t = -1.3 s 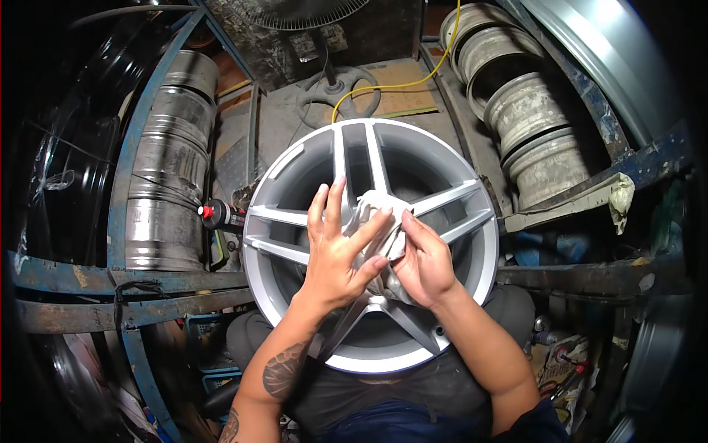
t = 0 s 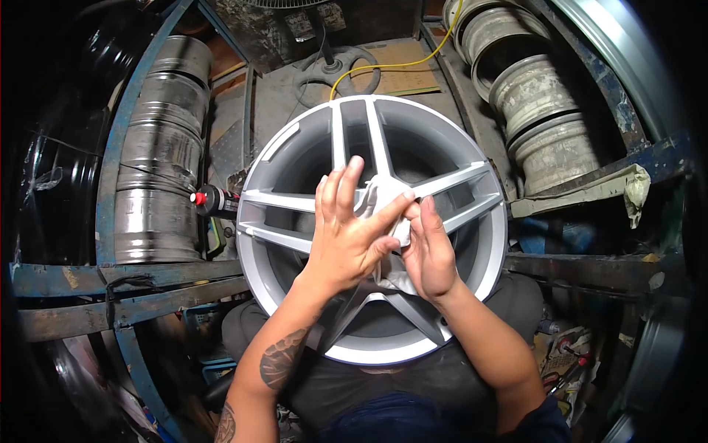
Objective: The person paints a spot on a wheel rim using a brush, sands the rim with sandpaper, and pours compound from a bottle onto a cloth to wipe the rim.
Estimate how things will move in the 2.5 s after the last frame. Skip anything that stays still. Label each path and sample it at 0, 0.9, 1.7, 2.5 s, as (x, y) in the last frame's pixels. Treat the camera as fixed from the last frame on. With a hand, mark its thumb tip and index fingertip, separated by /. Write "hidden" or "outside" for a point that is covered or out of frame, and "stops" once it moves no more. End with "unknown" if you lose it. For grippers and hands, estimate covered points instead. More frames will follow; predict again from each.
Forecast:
white cloth: (389, 216) (383, 223) (448, 223) hidden
left hand: (399, 238)/(396, 193) (405, 244)/(410, 202) (304, 218)/(293, 243) (276, 223)/(285, 228)
right hand: (432, 200)/(381, 191) (409, 210)/(381, 198) (461, 161)/(448, 172) (401, 244)/(405, 255)

